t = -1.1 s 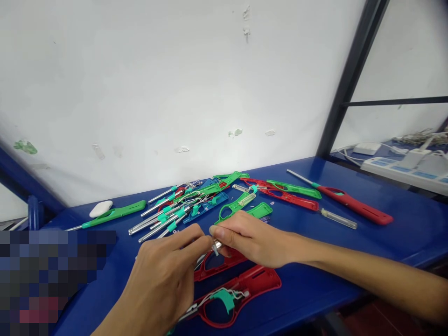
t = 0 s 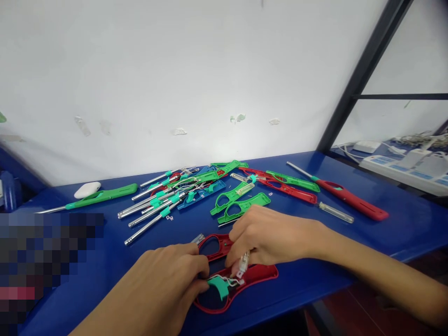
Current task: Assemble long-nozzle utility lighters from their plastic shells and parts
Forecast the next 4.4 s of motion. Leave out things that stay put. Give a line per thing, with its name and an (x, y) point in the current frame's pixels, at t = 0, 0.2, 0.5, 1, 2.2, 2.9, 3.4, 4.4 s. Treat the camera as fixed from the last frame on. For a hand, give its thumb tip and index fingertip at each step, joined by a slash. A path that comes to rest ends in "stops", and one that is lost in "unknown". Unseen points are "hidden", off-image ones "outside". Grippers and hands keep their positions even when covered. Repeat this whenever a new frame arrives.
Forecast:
clear plastic fuel tank: (243, 265) (242, 279) (239, 287) (235, 277) (231, 261) (237, 252) (234, 237) (237, 239)
left hand: (200, 272)/(207, 293) (198, 270)/(205, 295) (196, 273)/(202, 297) (197, 272)/(205, 286) (200, 275)/(207, 288) (210, 249)/(217, 265) (212, 244)/(217, 255) (216, 245)/(219, 260)
right hand: (235, 263)/(232, 276) (232, 266)/(236, 276) (229, 265)/(239, 272) (235, 261)/(235, 263) (233, 252)/(216, 250) (234, 249)/(225, 246) (230, 240)/(233, 240) (228, 251)/(230, 245)

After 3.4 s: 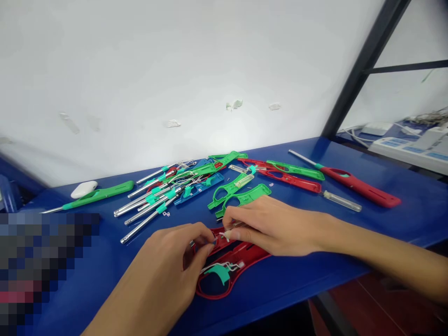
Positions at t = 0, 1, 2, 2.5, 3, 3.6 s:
left hand: (208, 240)/(215, 251) (212, 241)/(216, 256) (216, 242)/(222, 254) (217, 238)/(222, 248) (219, 239)/(221, 246) (226, 236)/(225, 243)
right hand: (227, 236)/(230, 236) (224, 248)/(228, 240) (225, 251)/(232, 243) (225, 250)/(230, 242) (224, 255)/(230, 244) (224, 257)/(231, 246)

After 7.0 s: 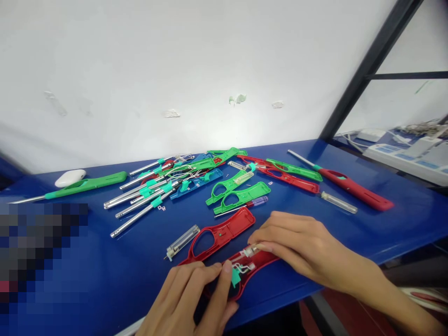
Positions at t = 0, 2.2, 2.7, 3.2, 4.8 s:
right hand: (263, 248)/(250, 247) (264, 244)/(247, 249) (261, 250)/(248, 249) (262, 253)/(246, 249) (239, 237)/(225, 231)

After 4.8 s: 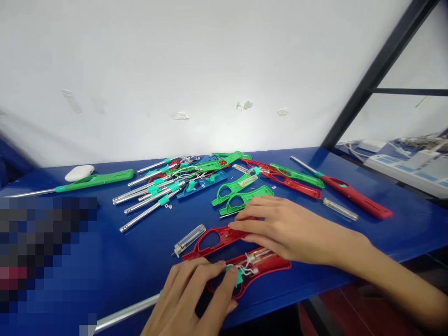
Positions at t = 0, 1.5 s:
red lighter cover shell: (227, 236) (256, 259)
left hand: (223, 292)/(235, 270) (192, 279)/(206, 254)
right hand: (245, 237)/(231, 231) (268, 264)/(256, 244)

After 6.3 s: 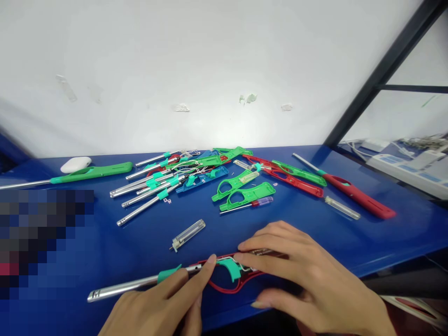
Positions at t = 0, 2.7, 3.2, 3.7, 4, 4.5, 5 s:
right hand: (250, 305)/(237, 265) (297, 332)/(260, 262) (284, 266)/(263, 243) (276, 268)/(258, 245) (273, 268)/(256, 244) stops

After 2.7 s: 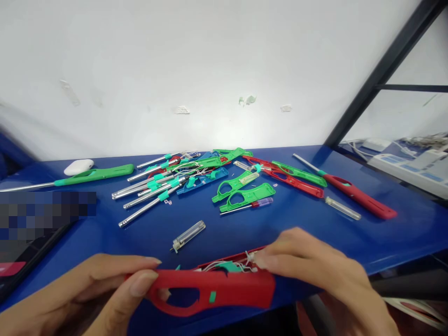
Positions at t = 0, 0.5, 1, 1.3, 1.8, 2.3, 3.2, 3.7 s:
red lighter body with metal nozzle and green trigger: (231, 265) (231, 276) (231, 276) (231, 275) (228, 275) (230, 276) (232, 274) (230, 268)
right hand: (295, 331)/(259, 262) (283, 267)/(263, 243) (276, 269)/(258, 246) (272, 269)/(256, 245) (271, 271)/(254, 246) (270, 270)/(255, 246) (268, 269)/(253, 246) (248, 277)/(239, 257)

